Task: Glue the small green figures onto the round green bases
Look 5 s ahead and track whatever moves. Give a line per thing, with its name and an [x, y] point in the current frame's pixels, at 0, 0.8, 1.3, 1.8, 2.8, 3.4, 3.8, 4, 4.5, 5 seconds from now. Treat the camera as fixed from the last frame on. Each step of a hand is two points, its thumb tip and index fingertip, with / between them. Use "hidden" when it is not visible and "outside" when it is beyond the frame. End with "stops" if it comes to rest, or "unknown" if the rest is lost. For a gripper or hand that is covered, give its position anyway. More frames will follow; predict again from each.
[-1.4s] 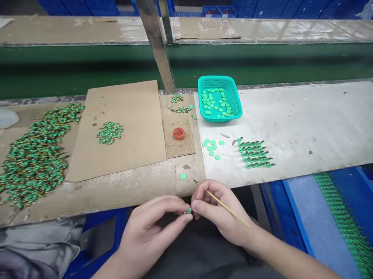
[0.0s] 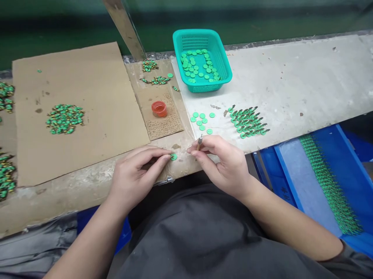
wooden glue applicator stick: [199, 145] [197, 143] [194, 136] [183, 135] [199, 143] [183, 158] [209, 132] [203, 132] [189, 140] [195, 138]
right hand: [193, 152]/[191, 151] [175, 155]/[178, 161] [172, 153]/[178, 160] [167, 155]/[173, 160] [176, 158]/[179, 163] [172, 161]/[171, 166] [184, 149]/[188, 153] [179, 151]/[185, 160] [171, 153]/[178, 161] [174, 152]/[180, 159]

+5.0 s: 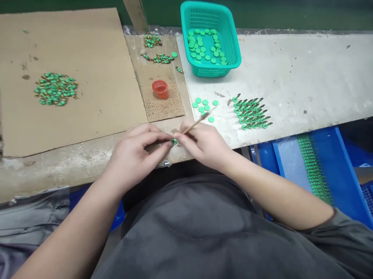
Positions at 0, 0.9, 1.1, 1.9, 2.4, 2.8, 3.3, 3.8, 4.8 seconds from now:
wooden glue applicator stick: [196, 122] [226, 144] [230, 153] [299, 164] [296, 159] [292, 157] [308, 154] [346, 134] [254, 139]
small green figure: [174, 140] [183, 149] [192, 139] [251, 90] [253, 91] [251, 95] [251, 95] [251, 95] hidden
round green base: [175, 143] [187, 158] [196, 146] [252, 95] [252, 96] [251, 99] [251, 99] [251, 99] hidden
left hand: [169, 141]/[172, 140] [187, 133]/[186, 148] [204, 132]/[194, 139] [260, 79]/[251, 84] [259, 81]/[250, 84] [240, 89]/[235, 95] [254, 83]/[245, 88] [233, 46]/[222, 38] [161, 142]/[164, 141]
right hand: [173, 134]/[178, 144] [205, 148]/[207, 158] [210, 158]/[211, 166] [283, 161]/[280, 170] [281, 156]/[276, 165] [278, 154]/[273, 162] [292, 152]/[284, 160] [358, 140]/[320, 142] [248, 133]/[233, 139]

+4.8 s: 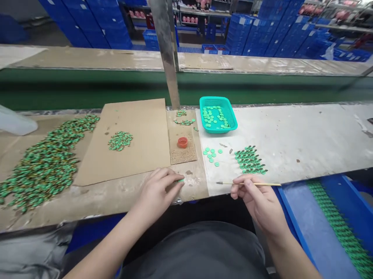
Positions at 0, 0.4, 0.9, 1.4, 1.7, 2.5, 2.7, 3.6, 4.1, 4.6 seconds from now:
wooden glue applicator stick: [249, 184] [216, 138] [193, 126] [189, 191] [170, 207] hidden hidden [142, 249] [139, 263] [140, 268]
white-handled utility knife: hidden hidden hidden hidden hidden hidden outside [168, 242] [162, 245] [160, 248]
left hand: [181, 181]/[182, 180] [178, 190]/[188, 178] [176, 192]/[185, 184] [164, 180]/[172, 191] [157, 185]/[167, 200] unknown
right hand: [243, 179]/[235, 182] [199, 137]/[200, 142] [178, 134]/[187, 143] [173, 174]/[166, 173] [165, 194]/[153, 193] [89, 251]/[93, 255] [125, 209]/[118, 204] [160, 250]/[165, 247] [157, 240]/[167, 249] [153, 250]/[165, 258]

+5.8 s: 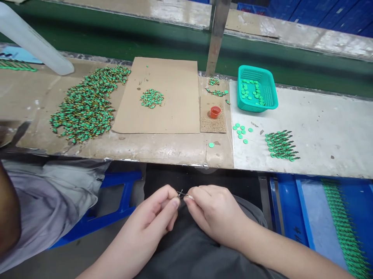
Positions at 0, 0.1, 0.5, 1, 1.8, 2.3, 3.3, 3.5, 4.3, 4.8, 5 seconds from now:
wooden glue applicator stick: [165, 209] [165, 210] [166, 207] [168, 207] [170, 207] [171, 207] [173, 206] [172, 207] [175, 205] [175, 203] [174, 202]
white-handled utility knife: [190, 197] [194, 189] [192, 190] [193, 188] [191, 196] [195, 190] [193, 194] [192, 196] [192, 196] [199, 188] [191, 195]
left hand: [181, 197]/[171, 218] [182, 196]/[172, 218] [183, 196]/[172, 215] [184, 196]/[172, 216] [184, 196]/[173, 213] [187, 198]/[174, 213] [184, 197]/[175, 216] [185, 198]/[176, 218] [183, 197]/[173, 221] [182, 196]/[179, 216] [180, 198]/[173, 220]
right hand: [187, 194]/[191, 207] [190, 191]/[193, 205] [190, 191]/[195, 205] [191, 190]/[195, 204] [191, 194]/[194, 208] [193, 191]/[195, 205] [190, 194]/[194, 206] [190, 194]/[193, 206] [190, 195]/[194, 207] [189, 195]/[187, 198] [188, 200]/[189, 210]

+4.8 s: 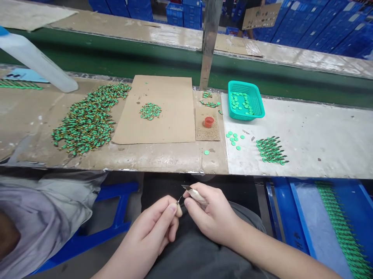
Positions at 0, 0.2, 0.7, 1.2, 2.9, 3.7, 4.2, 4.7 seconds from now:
wooden glue applicator stick: [174, 209] [173, 209] [173, 213] [158, 238] hidden [255, 130] [228, 103] [224, 102]
white-handled utility knife: [197, 196] [189, 204] [192, 197] [197, 197] [148, 89] stops
left hand: [180, 202]/[177, 224] [178, 204]/[172, 228] [181, 204]/[178, 225] [175, 200]/[177, 224] [137, 57]/[140, 73] [200, 152]/[202, 154] [199, 158]/[206, 155] [198, 161]/[205, 158]
right hand: [187, 201]/[185, 204] [185, 206]/[187, 216] [191, 199]/[193, 212] [189, 199]/[189, 210] unknown

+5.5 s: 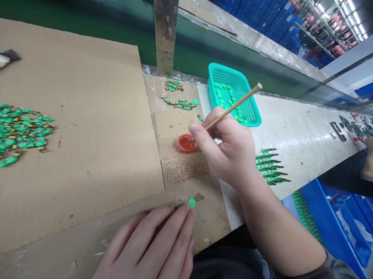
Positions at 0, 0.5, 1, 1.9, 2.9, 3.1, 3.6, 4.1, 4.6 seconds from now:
wooden glue applicator stick: [224, 114] [270, 199] [262, 222] [286, 179] [220, 110] [227, 109] [232, 149] [264, 194] [254, 203]
left hand: [184, 236]/[194, 217] [180, 248]/[200, 223] [185, 257]/[194, 227] [185, 248]/[198, 217] [192, 245]/[195, 218] [190, 246]/[196, 218] [188, 249]/[195, 217] [187, 249]/[196, 218] [187, 252]/[193, 224]
right hand: [189, 124]/[207, 145] [227, 194]/[225, 197] [211, 212]/[212, 222] [262, 158]/[241, 166] [185, 130]/[204, 147] [188, 129]/[203, 146] [198, 161]/[210, 179] [210, 193]/[216, 204] [201, 205]/[209, 218]

